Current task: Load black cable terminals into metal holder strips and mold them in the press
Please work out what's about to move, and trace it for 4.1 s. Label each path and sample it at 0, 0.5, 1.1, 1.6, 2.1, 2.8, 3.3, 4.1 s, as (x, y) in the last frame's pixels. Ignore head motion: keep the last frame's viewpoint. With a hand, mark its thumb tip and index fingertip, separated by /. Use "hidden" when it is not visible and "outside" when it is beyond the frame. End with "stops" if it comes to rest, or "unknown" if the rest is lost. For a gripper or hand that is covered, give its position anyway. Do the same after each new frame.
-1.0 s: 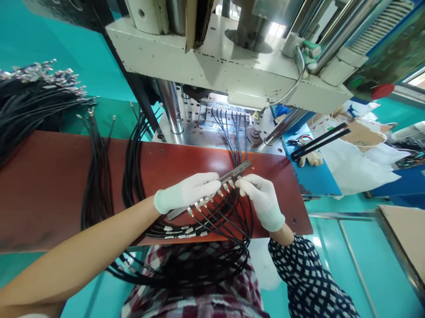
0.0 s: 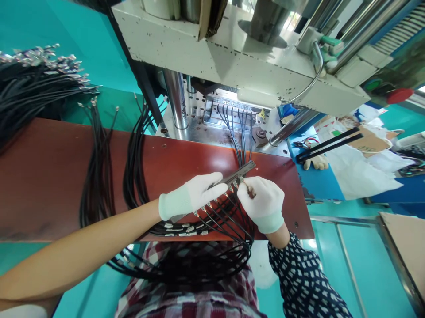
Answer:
metal holder strip loaded with black cables: (215, 189) (215, 191) (212, 191) (212, 192) (210, 194) (209, 194) (209, 194) (227, 191)
left hand: (227, 187)/(213, 193) (227, 184)/(212, 193) (226, 183)/(213, 193) (225, 181)/(213, 193) (224, 183)/(212, 194) (224, 182)/(212, 194) (223, 181)/(212, 193) (253, 189)/(233, 195)
right hand: (245, 183)/(245, 191) (241, 187)/(241, 191) (233, 191)/(232, 193) (221, 206)/(223, 205) (221, 201)/(224, 212) (211, 207)/(214, 211) (206, 212)/(213, 220) unknown

